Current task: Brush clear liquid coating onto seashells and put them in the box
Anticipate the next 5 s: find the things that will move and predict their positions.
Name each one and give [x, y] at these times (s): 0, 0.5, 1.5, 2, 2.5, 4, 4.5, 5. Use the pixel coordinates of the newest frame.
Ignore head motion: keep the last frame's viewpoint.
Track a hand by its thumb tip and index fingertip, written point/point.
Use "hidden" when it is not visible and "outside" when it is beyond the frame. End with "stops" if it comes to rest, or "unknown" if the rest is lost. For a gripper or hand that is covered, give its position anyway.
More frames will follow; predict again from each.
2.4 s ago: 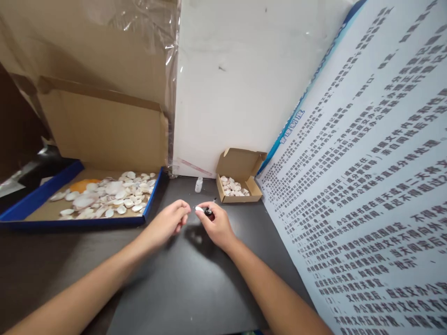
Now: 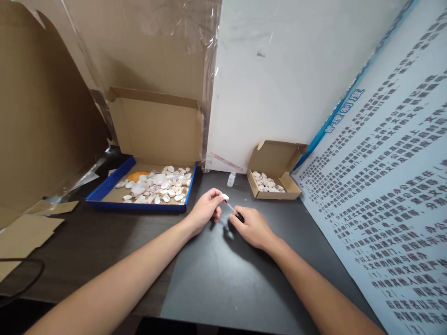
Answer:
left hand: [225, 196]/[222, 199] [225, 198]/[221, 200] [181, 196]/[185, 201] [181, 196]/[185, 196] [178, 184]/[181, 187] [181, 179]/[187, 180] [181, 177]/[180, 183] [186, 182]/[190, 179]

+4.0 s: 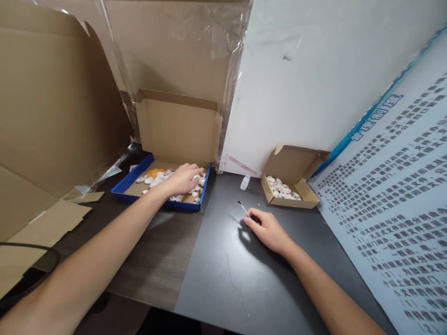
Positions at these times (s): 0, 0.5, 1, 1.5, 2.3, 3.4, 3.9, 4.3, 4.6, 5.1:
small brush with black cap handle: [249, 214] [248, 216] [248, 214] [246, 206] [243, 199] [244, 200] [244, 199] [249, 195] [251, 197] [248, 203]
small white seashell: hidden hidden hidden hidden hidden hidden [197, 174] [223, 181] [236, 195] [234, 200]
left hand: [197, 178]/[202, 180] [197, 177]/[196, 182] [201, 182]/[205, 179] [201, 181]/[202, 182] [195, 178]/[200, 179] [197, 173]/[198, 175] [196, 175]/[200, 177] [226, 182]/[227, 184] [241, 196]/[237, 195] [239, 202]/[237, 199]
right hand: [246, 219]/[249, 226] [246, 219]/[248, 226] [246, 219]/[248, 226] [242, 210]/[243, 216] [241, 204]/[243, 209] [241, 204]/[243, 209] [241, 204]/[243, 209] [249, 197]/[247, 205] [251, 199]/[248, 206] [247, 204]/[248, 212]

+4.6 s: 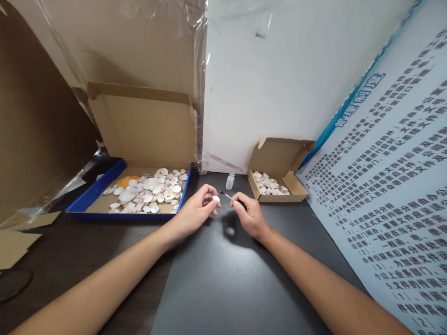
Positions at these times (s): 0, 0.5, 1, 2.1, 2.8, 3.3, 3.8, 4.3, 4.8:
small brush with black cap handle: [233, 199] [231, 206] [230, 208] [228, 209] [230, 209] [228, 210] [228, 211] [231, 208] [229, 212]
left hand: [221, 200]/[218, 198] [220, 206]/[219, 203] [220, 207]/[219, 205] stops
right hand: [234, 202]/[232, 209] [230, 207]/[232, 215] [230, 210]/[235, 218] [229, 210]/[234, 217] [228, 210]/[233, 219] [227, 211]/[232, 220] [225, 212]/[227, 218] [228, 210]/[227, 212] [226, 212]/[227, 219]

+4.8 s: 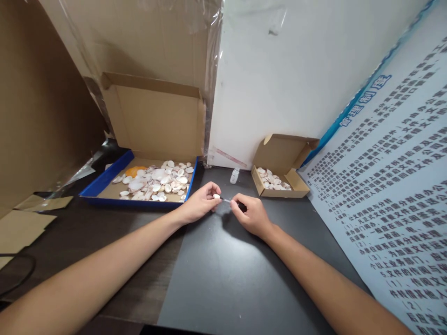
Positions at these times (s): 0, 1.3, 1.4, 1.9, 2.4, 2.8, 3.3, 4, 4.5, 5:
left hand: [224, 200]/[219, 194] [225, 204]/[219, 197] [225, 204]/[219, 197] [224, 205]/[218, 197] [225, 207]/[220, 200] [224, 207]/[220, 201] [226, 207]/[221, 201] [225, 211]/[221, 201] [223, 208]/[224, 200] [220, 209]/[224, 200]

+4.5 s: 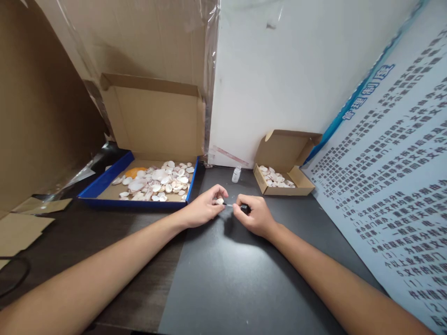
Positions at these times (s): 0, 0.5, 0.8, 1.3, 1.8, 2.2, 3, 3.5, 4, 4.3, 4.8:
small white seashell: [219, 201] [218, 200] [219, 200] [221, 201] [219, 201] [220, 200] [221, 199] [224, 197] stops
left hand: [226, 207]/[226, 199] [222, 208]/[226, 198] [224, 208]/[227, 198] [225, 208]/[226, 204] [220, 209]/[222, 205] [222, 206]/[221, 205] [226, 208]/[223, 201] [232, 202]/[224, 200] [230, 196]/[226, 197] [228, 191]/[224, 196] [226, 197]/[224, 197]

